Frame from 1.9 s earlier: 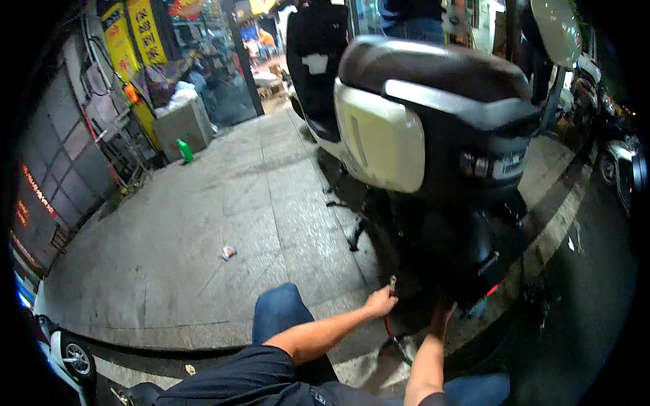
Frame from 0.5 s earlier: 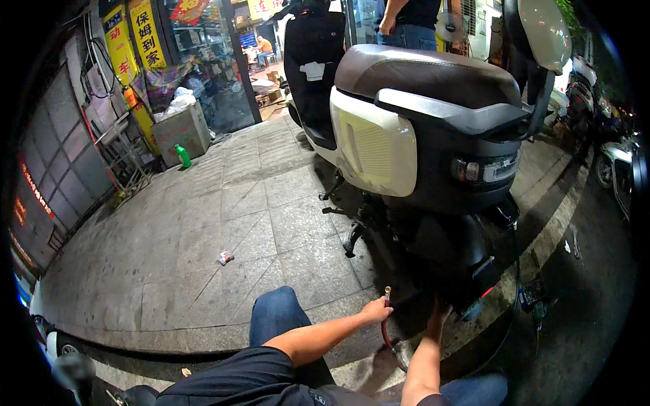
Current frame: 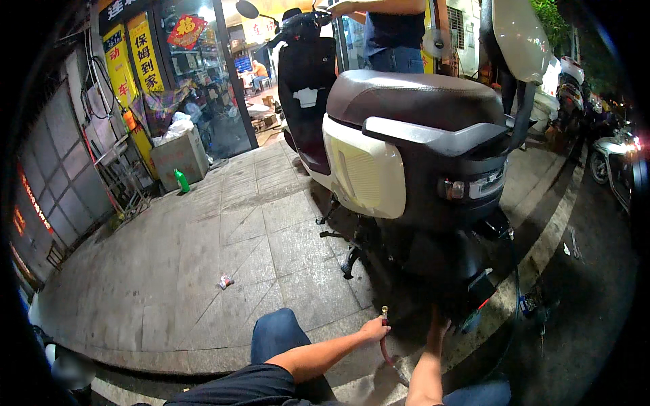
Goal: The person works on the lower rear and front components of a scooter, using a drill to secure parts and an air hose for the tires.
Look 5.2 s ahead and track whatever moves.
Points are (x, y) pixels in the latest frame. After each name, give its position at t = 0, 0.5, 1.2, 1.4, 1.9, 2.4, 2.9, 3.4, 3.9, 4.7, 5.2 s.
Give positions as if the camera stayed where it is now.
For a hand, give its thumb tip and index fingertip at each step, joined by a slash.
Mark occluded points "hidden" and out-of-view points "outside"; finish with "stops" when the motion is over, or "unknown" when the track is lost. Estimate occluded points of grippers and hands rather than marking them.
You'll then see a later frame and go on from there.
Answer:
right hand: (436, 306)/(440, 305) (435, 310)/(443, 309) (436, 308)/(439, 304) (438, 309)/(444, 306) (433, 310)/(444, 305) (438, 306)/(451, 303) (433, 307)/(446, 308) (434, 302)/(440, 301) (442, 304)/(448, 300) (447, 308)/(454, 298) (438, 302)/(452, 294)

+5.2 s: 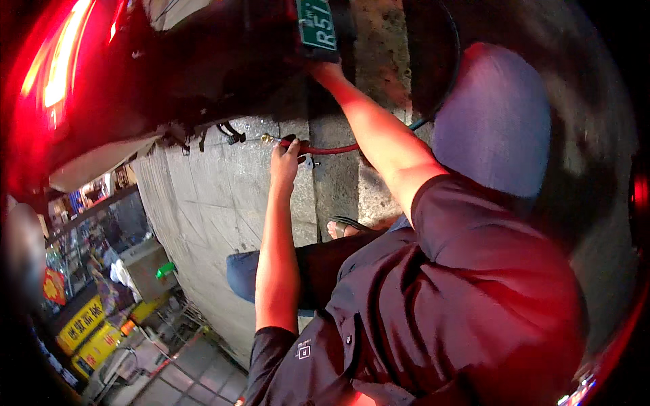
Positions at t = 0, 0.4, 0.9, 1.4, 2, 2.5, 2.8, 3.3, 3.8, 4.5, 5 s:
red air hose with brass chuck: (323, 151) (320, 124) (349, 121) (372, 142) (335, 130) stops
black scooter rear wheel: (279, 66) (288, 69) (280, 71) (261, 75) (283, 72) (272, 83) (268, 73) (280, 66) (270, 67) (262, 76) (262, 76)
left hand: (294, 140)/(298, 140) (299, 113)/(300, 109) (323, 100)/(326, 99) (343, 113)/(347, 111) (295, 85)/(305, 79) (278, 84)/(283, 80) (305, 61)/(306, 58) (324, 38)/(321, 37) (323, 33)/(319, 33) (310, 40)/(301, 40) (307, 43)/(299, 43)
right hand: (294, 61)/(298, 37) (301, 68)/(313, 52) (310, 50)/(324, 40) (296, 42)/(290, 44) (294, 59)/(294, 50) (276, 75)/(278, 62) (292, 54)/(295, 38) (312, 40)/(312, 23) (319, 43)/(316, 23) (318, 53)/(310, 35) (310, 65)/(301, 46)

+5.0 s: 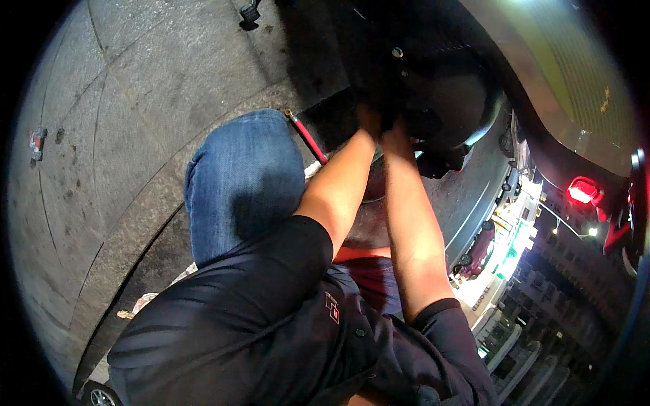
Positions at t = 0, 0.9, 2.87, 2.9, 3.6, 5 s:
red air hose with brass chuck: (310, 142) (310, 142) (393, 146) (392, 144) (384, 193) (368, 170)
left hand: (390, 101)/(386, 89) (387, 104)/(382, 94) (389, 102)/(388, 99) (389, 103)/(390, 100) (397, 123)/(398, 126) (386, 93)/(385, 87)
right hand: (382, 117)/(392, 101) (381, 123)/(395, 103) (384, 147)/(381, 141) (384, 144)/(380, 139) (397, 134)/(384, 135) (399, 115)/(380, 117)

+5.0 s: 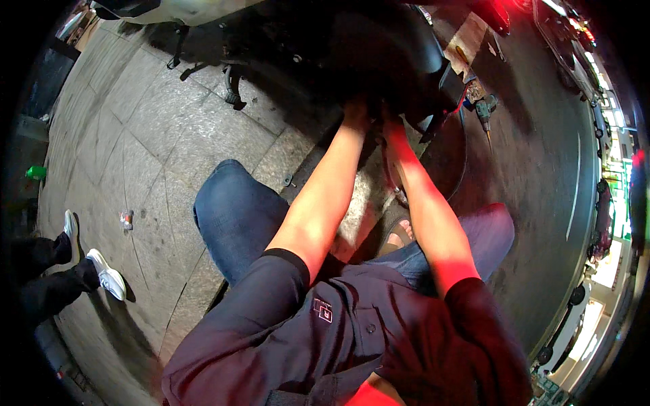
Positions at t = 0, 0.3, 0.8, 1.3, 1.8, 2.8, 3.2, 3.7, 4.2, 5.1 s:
red air hose with brass chuck: (387, 167) (383, 164) (392, 169) (385, 161) (390, 163) (402, 172) (393, 169) (415, 174) (397, 168) (395, 166)
left hand: (369, 91)/(371, 87) (364, 92)/(365, 83) (383, 109)/(382, 97) (378, 98)/(377, 86) (379, 97)/(378, 87) (388, 110)/(385, 96) (375, 109)/(377, 98) (406, 112)/(404, 106) (381, 109)/(381, 98) (377, 105)/(376, 89)
right hand: (385, 101)/(375, 114) (376, 99)/(370, 113) (390, 107)/(386, 113) (389, 95)/(378, 99) (392, 97)/(381, 97) (385, 104)/(385, 104) (373, 100)/(373, 96) (398, 109)/(400, 108) (379, 102)/(378, 102) (374, 104)/(377, 95)

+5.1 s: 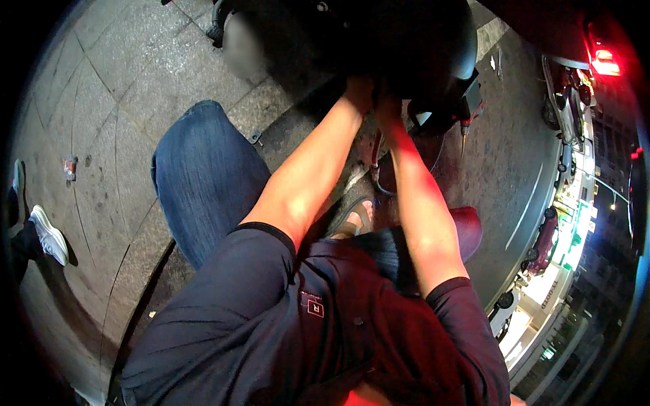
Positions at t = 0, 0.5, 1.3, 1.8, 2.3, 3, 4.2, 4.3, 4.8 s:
red air hose with brass chuck: (376, 148) (386, 155) (377, 157) (379, 156) (407, 193) stops
black scooter rear wheel: (373, 59) (373, 59) (373, 59) (386, 76) (377, 68) (385, 76) (377, 76) (377, 74) (380, 70)
left hand: (376, 82)/(379, 66) (391, 90)/(396, 79) (379, 86)/(378, 72) (383, 143)/(382, 142) (358, 250)/(364, 231) (389, 227)/(390, 209) (416, 256)/(438, 225) (415, 261)/(439, 229) (415, 270)/(439, 239)
right hand: (375, 81)/(380, 73) (392, 91)/(398, 79) (384, 106)/(385, 102) (376, 108)/(395, 108) (388, 85)/(412, 82) (291, 131)/(296, 114) (365, 104)/(382, 95) (370, 96)/(391, 85) (369, 95)/(390, 83)

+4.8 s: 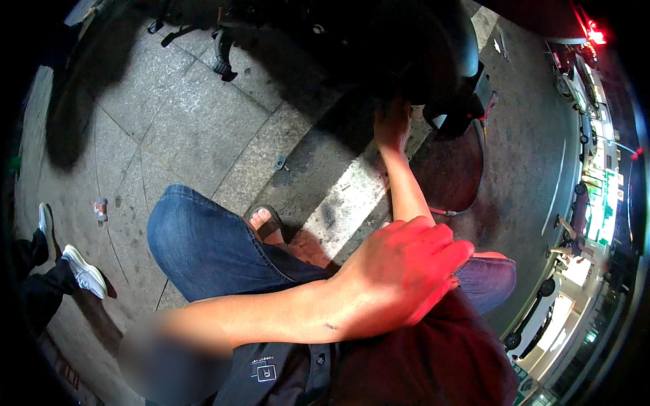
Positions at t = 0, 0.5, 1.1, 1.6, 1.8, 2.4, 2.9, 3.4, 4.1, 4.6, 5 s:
black scooter rear wheel: (384, 79) (383, 83) (393, 85) (393, 85) (393, 85) (370, 72) (389, 70) (405, 79) (459, 92) (407, 78) (391, 71)
left hand: (444, 283)/(465, 250) (442, 289)/(466, 255) (405, 293)/(412, 279) (410, 269)/(418, 253) (423, 249)/(429, 234) (407, 243)/(404, 226) (400, 243)/(415, 216) (386, 223)/(407, 192) (407, 220)/(423, 192) (406, 220)/(419, 193) (401, 213)/(412, 188)
right hand: (380, 104)/(398, 87) (365, 114)/(385, 101) (400, 156)/(405, 149) (377, 166)/(388, 158) (380, 159)/(387, 152) (370, 89)/(382, 78) (404, 93)/(400, 84) (384, 93)/(384, 80) (392, 95)/(378, 90) (367, 101)/(380, 90) (387, 85)/(396, 71)

